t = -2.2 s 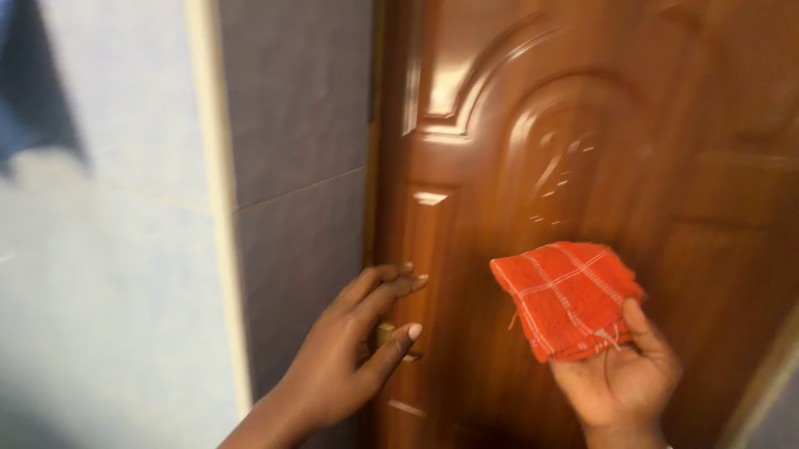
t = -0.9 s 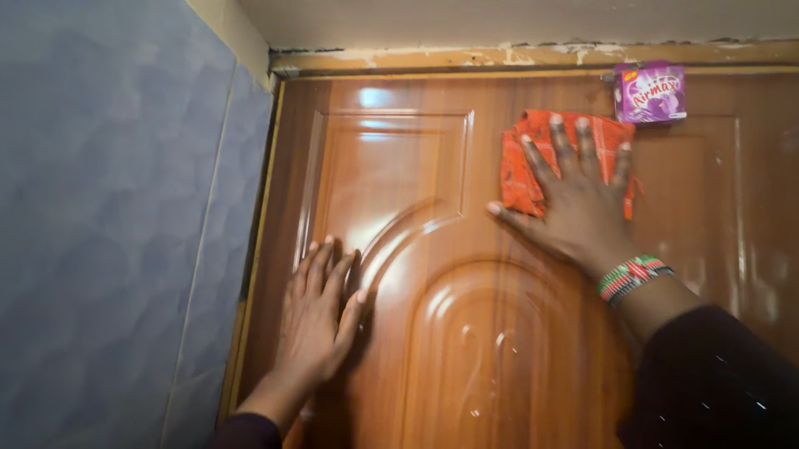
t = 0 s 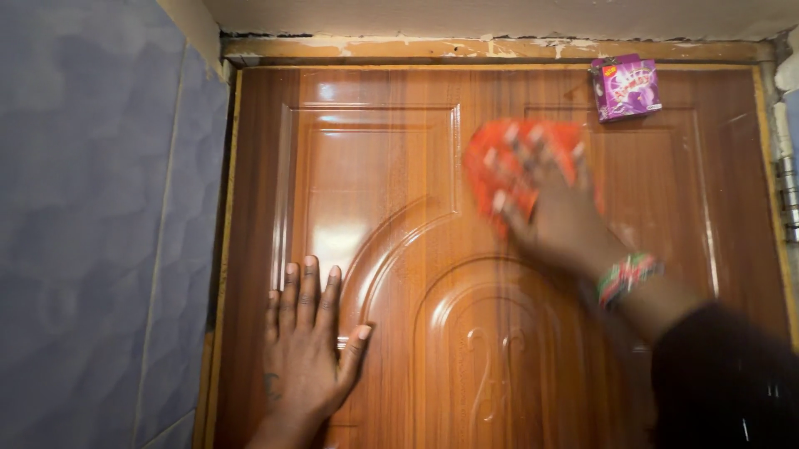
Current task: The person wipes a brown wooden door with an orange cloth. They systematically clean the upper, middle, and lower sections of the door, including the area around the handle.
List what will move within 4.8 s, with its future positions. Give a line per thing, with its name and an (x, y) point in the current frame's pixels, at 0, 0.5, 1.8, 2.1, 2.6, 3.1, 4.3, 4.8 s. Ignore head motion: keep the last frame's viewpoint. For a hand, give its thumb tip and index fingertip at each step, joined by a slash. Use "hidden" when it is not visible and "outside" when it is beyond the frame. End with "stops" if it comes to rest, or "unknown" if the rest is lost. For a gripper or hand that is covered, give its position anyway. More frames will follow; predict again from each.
orange checked cloth: (531, 175) (395, 167) (298, 350) (499, 171) (475, 316) (576, 404) (708, 184) (750, 109)
left hand: (363, 323)/(330, 269) (360, 324)/(331, 271) (205, 370)/(213, 318) (201, 410)/(209, 353) (272, 448)/(284, 379) (455, 395)/(459, 318) (544, 344)/(520, 271) (549, 343)/(524, 271)
right hand: (500, 202)/(489, 155) (374, 196)/(358, 159) (294, 412)/(265, 385) (450, 197)/(456, 144) (479, 382)/(450, 333) outside/(536, 419) (674, 214)/(679, 164) (687, 129)/(750, 79)

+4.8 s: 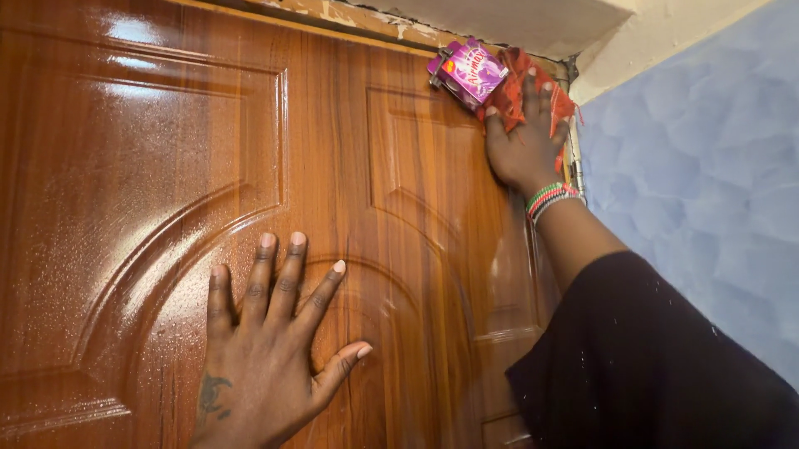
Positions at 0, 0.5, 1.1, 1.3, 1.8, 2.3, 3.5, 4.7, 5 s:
orange checked cloth: (531, 100) (444, 133) (505, 172) (531, 124) (551, 137) (528, 351) (356, 267) outside outside
left hand: (362, 347)/(335, 263) (363, 348)/(334, 264) (349, 353)/(327, 272) (355, 358)/(332, 274) (362, 358)/(337, 275) (353, 361)/(330, 275) outside/(152, 376) unknown
right hand: (489, 114)/(530, 73) (409, 148)/(449, 92) (485, 209)/(491, 152) (505, 149)/(536, 96) (519, 153)/(567, 113) (487, 370)/(537, 323) (300, 303)/(320, 231) outside/(242, 435) outside

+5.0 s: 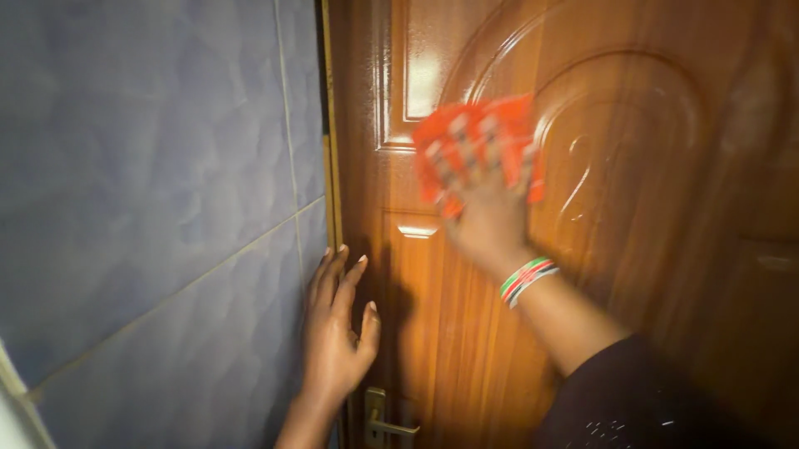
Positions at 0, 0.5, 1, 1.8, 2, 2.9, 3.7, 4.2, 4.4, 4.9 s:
orange checked cloth: (479, 153) (454, 362) (416, 222) (568, 261) (640, 212) (684, 245) outside outside outside outside
left hand: (369, 306)/(360, 260) (362, 347)/(354, 301) (360, 378)/(337, 322) (432, 379)/(421, 322) (488, 376)/(479, 318) (612, 328)/(619, 278) (694, 204)/(707, 150) stops
right hand: (442, 195)/(431, 142) (440, 402)/(421, 358) (386, 265)/(378, 217) (530, 303)/(537, 252) (581, 254)/(598, 201) (629, 286)/(655, 231) (785, 162)/outside (778, 130)/outside outside outside

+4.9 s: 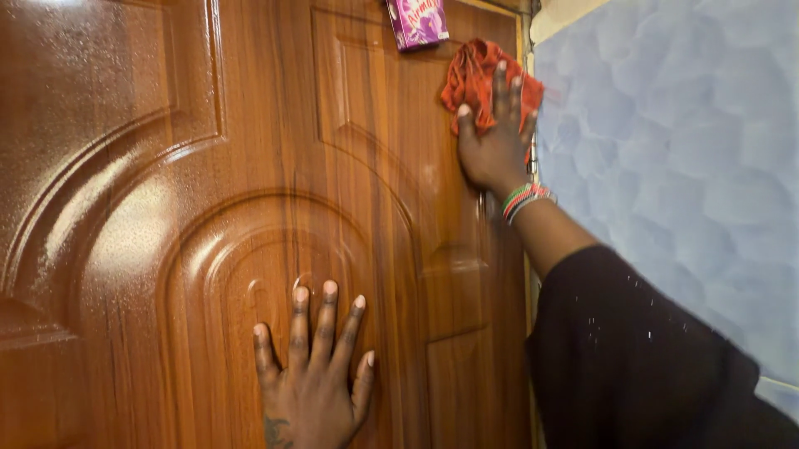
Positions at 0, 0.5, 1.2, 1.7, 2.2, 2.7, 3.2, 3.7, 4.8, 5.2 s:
orange checked cloth: (492, 90) (499, 76) (514, 300) outside (465, 410) outside outside outside outside outside
left hand: (368, 354)/(354, 298) (366, 357)/(352, 302) (375, 378)/(361, 317) outside outside outside outside outside outside outside
right hand: (460, 112)/(502, 65) (470, 101)/(513, 56) (487, 326)/(501, 281) outside/(527, 439) outside/(435, 390) outside outside outside outside outside

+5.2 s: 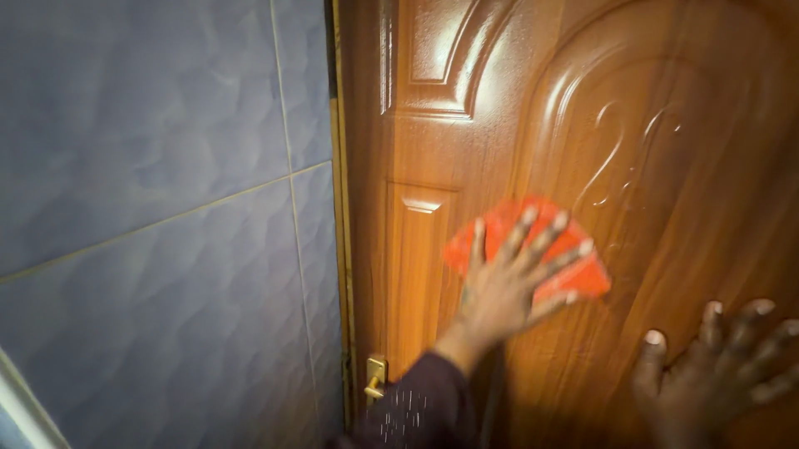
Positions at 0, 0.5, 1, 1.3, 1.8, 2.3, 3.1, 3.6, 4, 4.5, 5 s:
orange checked cloth: (527, 252) (381, 260) (398, 351) (451, 368) (592, 173) (753, 38) (633, 159) (638, 110) outside outside outside
left hand: (575, 299)/(584, 245) (414, 255)/(385, 221) (411, 336)/(374, 320) (475, 354)/(429, 337) (665, 212)/(661, 147) outside (601, 142)/(633, 45) (485, 80)/(473, 11) (476, 80)/(455, 8) (481, 63)/outside (466, 59)/outside
right hand: (657, 337)/(720, 299) (656, 340)/(711, 307) (654, 336)/(711, 306) (648, 337)/(706, 300) (665, 346)/(711, 312) (683, 345)/(720, 306) (620, 174)/(644, 94) (572, 156)/(590, 70) outside outside outside

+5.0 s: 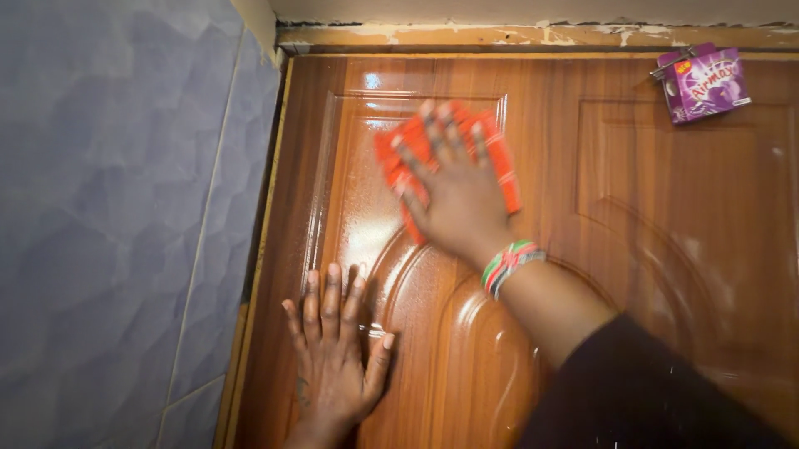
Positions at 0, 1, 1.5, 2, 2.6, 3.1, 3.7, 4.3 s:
orange checked cloth: (447, 168) (491, 124) (387, 140) (342, 242) (580, 175) (539, 111) (349, 92) (323, 300)
left hand: (389, 334)/(355, 277) (384, 331)/(348, 279) (365, 331)/(331, 280) (364, 338)/(320, 288) (360, 346)/(321, 295) (365, 340)/(325, 288) (259, 327)/(259, 291) (233, 362)/(231, 314)
right hand: (400, 189)/(397, 139) (444, 133)/(444, 91) (344, 156)/(340, 121) (317, 292)/(287, 250) (539, 191)/(531, 137) (490, 111)/(502, 65) (295, 107)/(299, 62) (263, 359)/(248, 300)

